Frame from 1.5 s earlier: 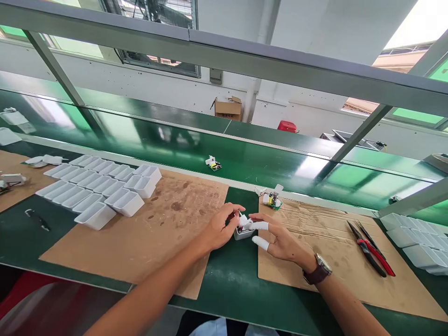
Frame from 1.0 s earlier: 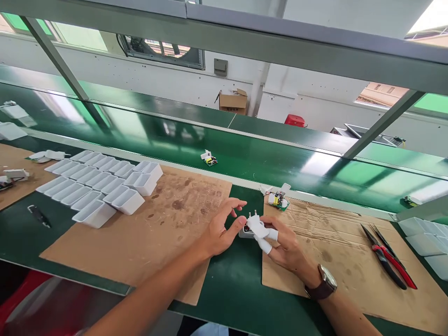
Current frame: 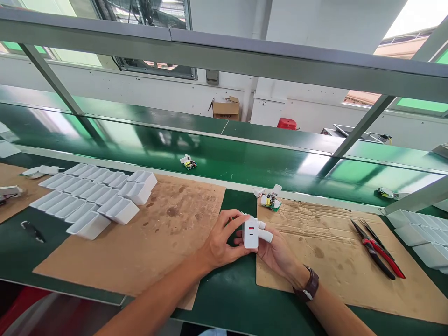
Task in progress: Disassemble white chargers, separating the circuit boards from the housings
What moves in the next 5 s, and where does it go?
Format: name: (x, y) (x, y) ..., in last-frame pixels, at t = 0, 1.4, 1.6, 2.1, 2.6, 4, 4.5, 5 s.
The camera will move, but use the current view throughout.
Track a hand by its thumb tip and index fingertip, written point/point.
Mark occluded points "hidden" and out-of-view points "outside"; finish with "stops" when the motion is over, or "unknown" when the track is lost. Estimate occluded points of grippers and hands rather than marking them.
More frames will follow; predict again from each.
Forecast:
white charger: (251, 233) (241, 231) (242, 229) (248, 228) (249, 233) (249, 225) (252, 229) (245, 219)
left hand: (254, 247)/(250, 217) (233, 231)/(229, 201) (242, 238)/(234, 204) (255, 245)/(249, 216) (258, 252)/(251, 216) (253, 256)/(249, 209) (248, 245)/(252, 218) (245, 221)/(242, 209)
right hand: (254, 229)/(245, 224) (252, 239)/(246, 241) (251, 238)/(245, 236) (257, 225)/(250, 223) (252, 228)/(244, 225) (261, 225)/(256, 217) (261, 228)/(255, 221) (261, 217)/(254, 215)

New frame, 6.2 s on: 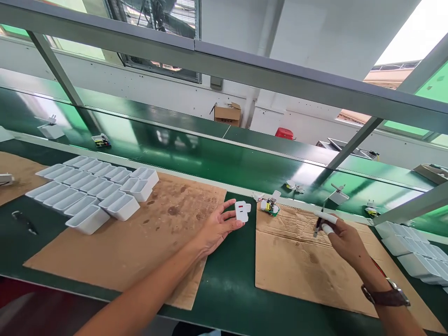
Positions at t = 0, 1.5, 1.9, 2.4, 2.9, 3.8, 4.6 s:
white charger: (242, 212) (251, 223) (252, 223) (252, 224) (250, 222) stops
metal tweezers: (319, 222) (287, 244) (285, 245) (282, 240) (280, 234) (284, 246) (286, 243)
left hand: (242, 222)/(236, 201) (252, 239)/(248, 210) (253, 240)/(250, 211) (254, 242)/(251, 213) (253, 234)/(248, 211) stops
right hand: (323, 226)/(316, 220) (271, 241)/(265, 231) (270, 242)/(265, 233) (270, 239)/(260, 233) (272, 236)/(261, 228) (267, 241)/(258, 234) (268, 239)/(267, 232)

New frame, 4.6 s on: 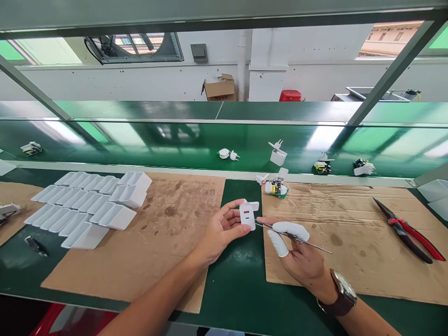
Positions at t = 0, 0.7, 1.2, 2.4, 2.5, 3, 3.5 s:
white charger: (247, 216) (249, 217) (250, 217) (250, 217) (249, 215) (232, 202) (233, 201)
metal tweezers: (294, 237) (292, 243) (294, 249) (290, 232) (288, 231) (287, 235) (287, 235)
circuit board with yellow transformer and white plug: (322, 166) (322, 166) (322, 166) (322, 166) (322, 166) (322, 166) (264, 151)
left hand: (251, 227)/(245, 202) (252, 229)/(249, 205) (253, 233)/(248, 205) (257, 236)/(245, 206) (256, 231)/(245, 204) (238, 211)/(226, 191) (238, 210)/(226, 190)
right hand: (271, 233)/(268, 227) (272, 240)/(264, 232) (273, 239)/(262, 232) (271, 233)/(260, 232) (271, 231)/(258, 228) (300, 218)/(284, 220) (247, 164)/(249, 157)

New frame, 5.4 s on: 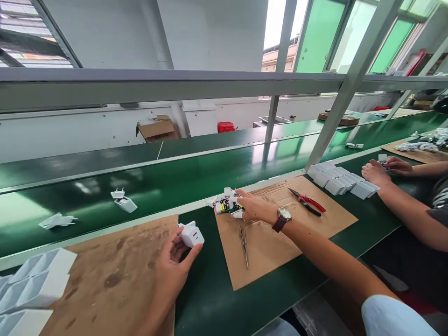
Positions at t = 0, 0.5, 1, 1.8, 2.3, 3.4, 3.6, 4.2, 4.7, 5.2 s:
white charger: (192, 235) (192, 229) (194, 232) (197, 240) (196, 239) (202, 242) stops
metal tweezers: (245, 245) (245, 245) (245, 245) (237, 223) (231, 242) (234, 248) stops
left hand: (200, 241)/(184, 227) (200, 234)/(183, 222) (199, 242)/(186, 225) (201, 252)/(190, 231) (204, 250)/(190, 231) (210, 253)/(196, 238) (209, 253)/(194, 243) (209, 249)/(192, 238) (208, 248)/(194, 231) (209, 250)/(196, 234)

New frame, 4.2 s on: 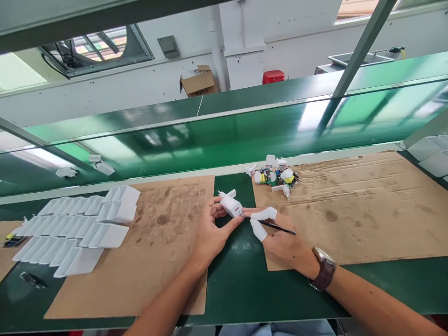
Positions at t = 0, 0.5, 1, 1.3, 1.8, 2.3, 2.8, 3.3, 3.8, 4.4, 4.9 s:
white charger: (232, 205) (234, 205) (234, 206) (236, 207) (236, 208) (234, 210) (234, 208) (232, 208) (232, 206) (228, 205) (237, 220)
metal tweezers: (272, 225) (274, 227) (271, 226) (272, 225) (281, 214) (278, 218) (278, 221) (275, 228) (275, 223) (269, 233) (269, 240)
left hand: (241, 216)/(224, 199) (240, 215)/(226, 194) (242, 218)/(228, 197) (244, 218)/(229, 197) (239, 217)/(229, 196) (237, 219)/(228, 199) (240, 219)/(226, 201) (241, 219)/(225, 200) (241, 217)/(226, 197) (230, 213)/(222, 194) (235, 238)/(234, 199)
right hand: (255, 222)/(249, 222) (256, 220)/(250, 220) (256, 220)/(248, 223) (259, 224)/(250, 223) (257, 216)/(256, 211) (257, 220)/(257, 216) (256, 222)/(256, 218) (256, 225)/(249, 220) (258, 220)/(252, 218) (267, 213)/(247, 207) (247, 223)/(244, 210)

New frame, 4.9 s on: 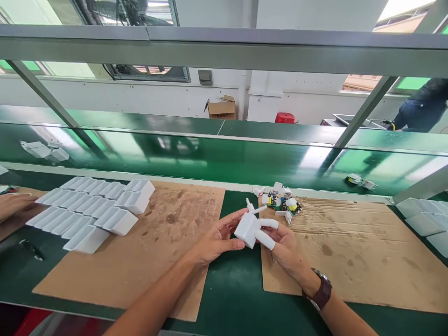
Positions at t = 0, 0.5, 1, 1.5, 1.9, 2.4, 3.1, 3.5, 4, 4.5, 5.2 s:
white charger: (248, 229) (237, 236) (244, 223) (247, 235) stops
left hand: (246, 243)/(247, 211) (218, 205)/(223, 200) (239, 232)/(233, 205) (256, 259)/(247, 215) (257, 259)/(248, 215) (258, 260)/(250, 216) (259, 262)/(252, 220) (258, 262)/(251, 219) (257, 260)/(249, 216) (255, 263)/(246, 217) (258, 266)/(248, 218)
right hand: (257, 233)/(253, 223) (251, 243)/(238, 236) (251, 230)/(249, 220) (250, 232)/(243, 225) (249, 233)/(243, 227) (249, 233)/(242, 226) (251, 232)/(243, 225) (251, 233)/(243, 225) (250, 234)/(242, 227) (255, 230)/(249, 227) (253, 232)/(247, 229)

